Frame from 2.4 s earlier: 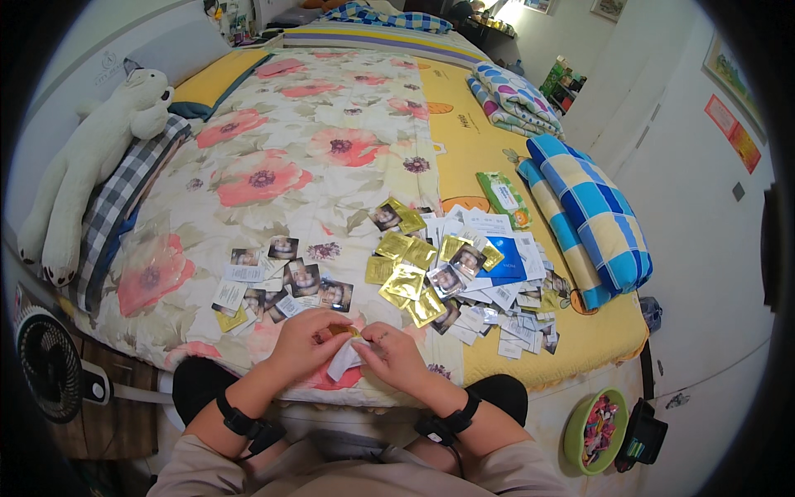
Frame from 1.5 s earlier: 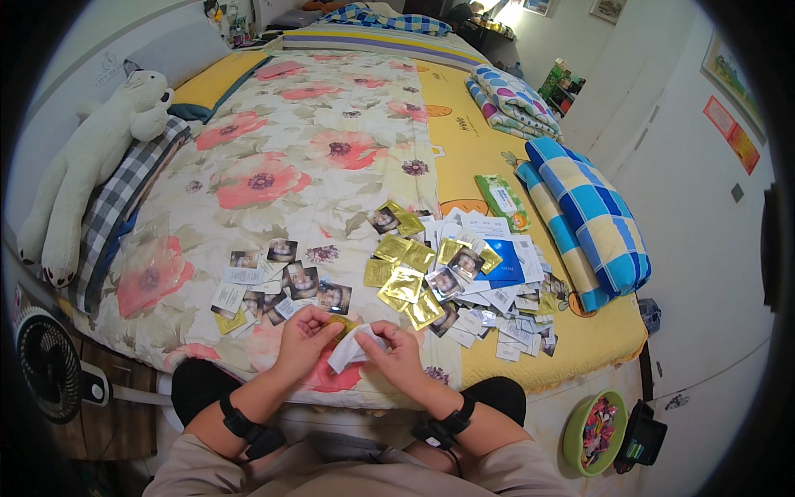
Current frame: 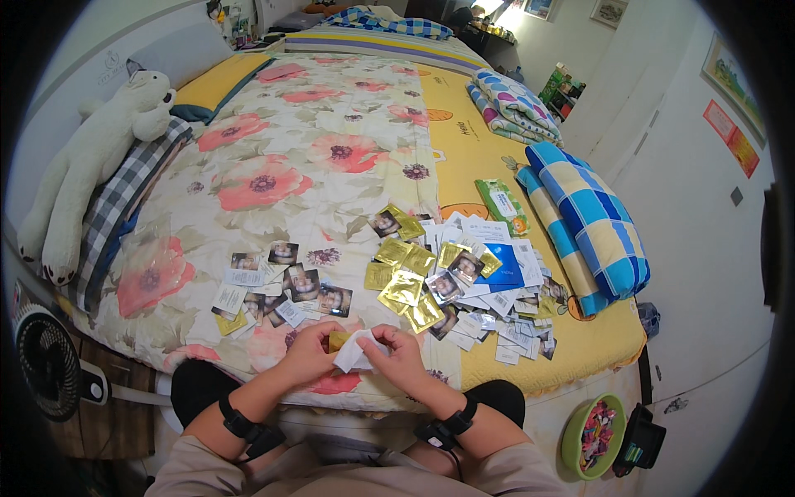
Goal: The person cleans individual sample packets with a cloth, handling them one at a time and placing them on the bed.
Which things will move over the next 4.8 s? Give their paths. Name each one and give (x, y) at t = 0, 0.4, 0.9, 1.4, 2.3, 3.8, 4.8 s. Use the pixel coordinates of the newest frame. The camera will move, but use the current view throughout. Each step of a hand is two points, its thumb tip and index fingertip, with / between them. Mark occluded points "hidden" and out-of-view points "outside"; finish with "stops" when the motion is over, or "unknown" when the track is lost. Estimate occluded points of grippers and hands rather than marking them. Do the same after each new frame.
white wiping cloth: (352, 353) (344, 354) (341, 360) (357, 358) (404, 305) (332, 343) (338, 378)
gold foil sample packet: (339, 339) (334, 326) (331, 324) (345, 324) (441, 277) stops
gold packet with portrait photo: (334, 301) (334, 301) (334, 301) (334, 301) (342, 294) (339, 329) (330, 338)
left hand: (354, 352)/(348, 344) (341, 333)/(337, 330) (337, 322)/(331, 321) (349, 330)/(352, 323) (342, 310)/(346, 296) (335, 307)/(372, 309) (328, 301)/(343, 328)
right hand: (362, 343)/(364, 340) (358, 347)/(359, 343) (354, 353)/(354, 348) (362, 345)/(362, 344) (411, 304)/(408, 298) (334, 368)/(322, 352) (357, 390)/(347, 389)

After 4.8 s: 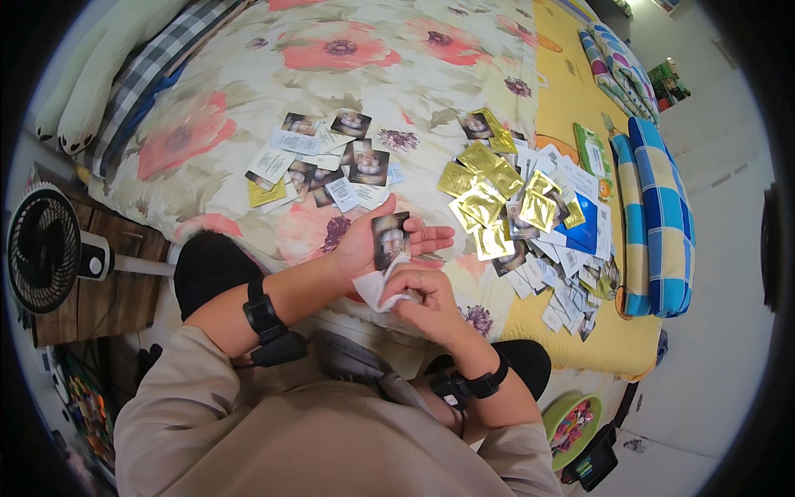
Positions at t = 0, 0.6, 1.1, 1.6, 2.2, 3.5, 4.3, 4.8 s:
white wiping cloth: (379, 287) (449, 255) (484, 222) (440, 205) (408, 233) (403, 235) (409, 276) (507, 252)
gold packet with portrait photo: (391, 240) (467, 192) (465, 159) stops
gold packet with portrait photo: (369, 166) (369, 166) (364, 164) (416, 226) (415, 206) (364, 229) (388, 250) hidden
left hand: (394, 192)/(405, 230) (415, 202)/(423, 193) (385, 193)/(386, 176) (415, 206)/(425, 205) (403, 187)/(438, 200) (375, 169)/(434, 179) (386, 177)/(447, 201) (381, 220)/(379, 189)
right hand: (396, 307)/(387, 304) (473, 259)/(466, 253) (504, 227)/(503, 212) (436, 238)/(438, 208) (404, 268)/(390, 252) (364, 286)/(377, 237) (422, 276)/(403, 266) (531, 237)/(525, 237)

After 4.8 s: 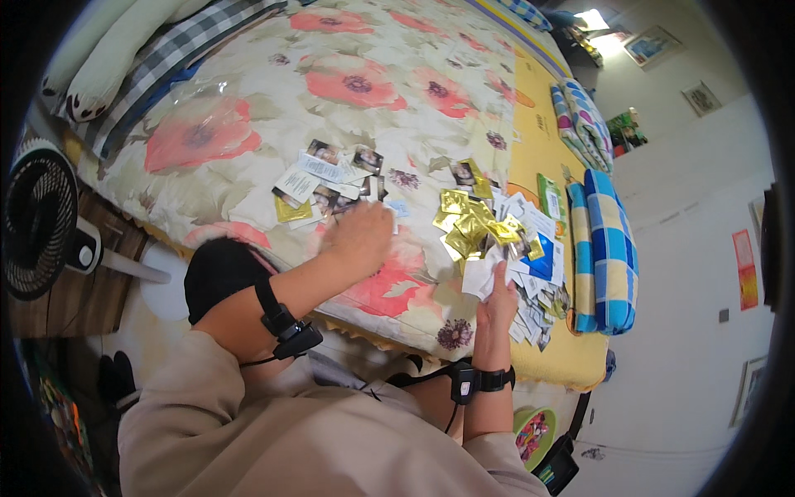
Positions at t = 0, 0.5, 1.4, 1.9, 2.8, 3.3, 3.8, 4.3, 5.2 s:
white wiping cloth: (482, 276) (455, 298) (420, 224) (439, 257) (380, 220) (414, 286) (453, 271) (434, 280) (406, 270)
pale blue narrow sachet: hidden hidden (408, 228) (427, 232) (421, 229) (418, 227) (471, 232) (467, 226) (467, 226)
white sachet with black line: (375, 214) (375, 214) (375, 214) (375, 214) (375, 214) (375, 214) (375, 214) (382, 226) (399, 252)
left hand: (384, 246)/(383, 218) (359, 225)/(356, 216) (403, 213)/(417, 220) (403, 213)/(415, 220) (369, 192)/(417, 207) (392, 202)/(430, 212) (406, 235)/(408, 223) (382, 231)/(383, 220) (390, 244)/(417, 254)
right hand: (503, 265)/(496, 264) (479, 293)/(471, 284) (415, 241)/(431, 208) (478, 253)/(456, 236) (374, 247)/(396, 209) (435, 273)/(414, 273) (481, 244)/(462, 247) (456, 280)/(443, 271) (399, 293)/(402, 286)

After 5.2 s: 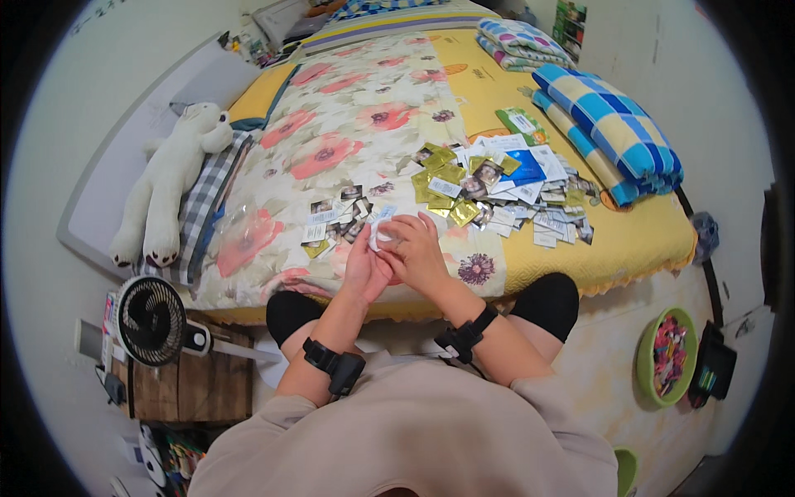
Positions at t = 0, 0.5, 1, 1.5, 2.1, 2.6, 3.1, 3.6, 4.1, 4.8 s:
white wiping cloth: (379, 235) (428, 211) (428, 230) (469, 208) (461, 213) (454, 207) (428, 236) (432, 248) (460, 222) (459, 221)
white sachet with black line: (383, 231) (397, 221) (424, 216) (452, 211) (451, 210) (455, 208) (456, 207) (456, 206) (491, 169) (478, 173)
left hand: (367, 227)/(392, 225) (385, 225)/(396, 218) (421, 224)/(440, 222) (431, 214)/(438, 211) (430, 217)/(438, 210) (432, 219)/(437, 213) (428, 209)/(456, 211) (411, 205)/(438, 208) (423, 169)/(428, 173) (379, 219)/(376, 217)
right hand: (386, 253)/(383, 247) (421, 208)/(427, 209) (433, 240)/(434, 235) (472, 201)/(472, 195) (464, 208)/(462, 200) (459, 212)/(458, 202) (433, 241)/(430, 229) (437, 250)/(433, 239) (465, 217)/(467, 208) (463, 212)/(462, 205)

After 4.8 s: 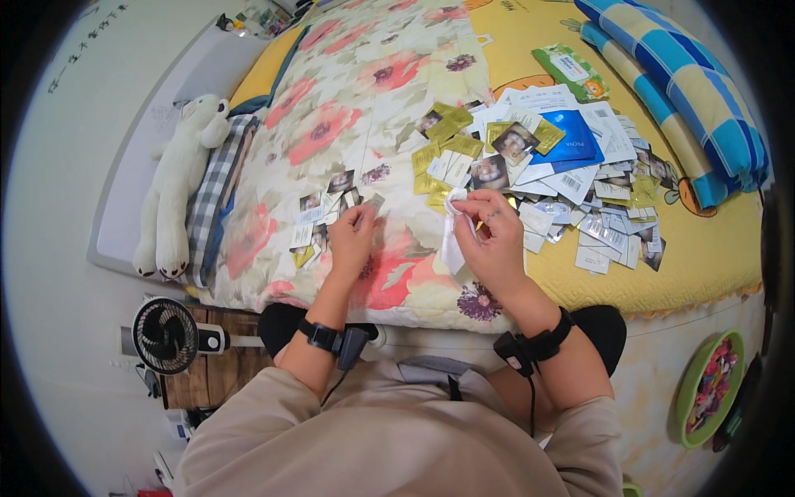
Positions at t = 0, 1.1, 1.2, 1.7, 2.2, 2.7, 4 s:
white wiping cloth: (453, 234) (443, 272) (464, 232) (449, 219) (435, 289) (472, 230) (464, 233)
pale blue narrow sachet: (371, 205) (406, 214) (415, 232) (446, 251) (423, 209) (459, 161) (459, 161)
pale blue narrow sachet: hidden hidden (368, 220) (368, 220) (368, 220) hidden (343, 212)
left hand: (370, 215)/(370, 211) (401, 206)/(408, 212) (414, 209)/(421, 222) (452, 210)/(482, 200) (410, 187)/(440, 187) (384, 211)/(378, 188) (336, 194)/(336, 188)
right hand: (462, 219)/(459, 207) (435, 257)/(430, 251) (464, 212)/(460, 204) (454, 227)/(453, 212) (427, 272)/(420, 263) (477, 206)/(475, 194) (468, 211)/(465, 201)

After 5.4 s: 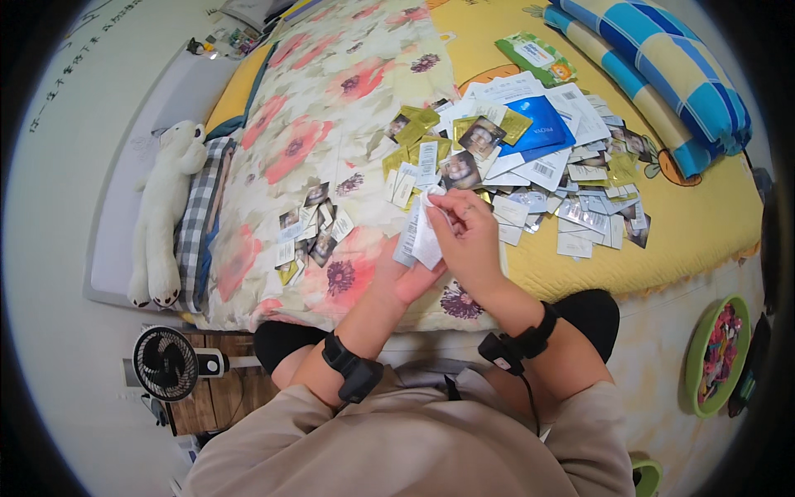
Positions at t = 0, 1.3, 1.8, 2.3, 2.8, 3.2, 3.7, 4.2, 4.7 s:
white wiping cloth: (429, 234) (414, 280) (422, 279) (423, 274) (436, 246) (432, 235) (420, 244) (421, 276) (428, 239)
pale blue narrow sachet: (409, 236) (401, 213) (431, 174) stops
white sachet with black line: (340, 224) (340, 224) (342, 223) (342, 223) (354, 224) (423, 228) (413, 237) (404, 213) hidden
left hand: (416, 211)/(436, 195) (391, 197)/(422, 187) (390, 151)/(388, 143) (354, 235)/(344, 217) (331, 210)/(345, 213) (406, 213)/(431, 206) (396, 201)/(448, 197) (385, 195)/(417, 183) (403, 202)/(422, 197)
right hand: (435, 213)/(435, 201) (408, 270)/(398, 261) (410, 269)/(401, 261) (413, 263)/(405, 257) (431, 229)/(425, 219) (438, 220)/(432, 204) (427, 233)/(416, 217) (417, 262)/(409, 258) (431, 226)/(426, 211)

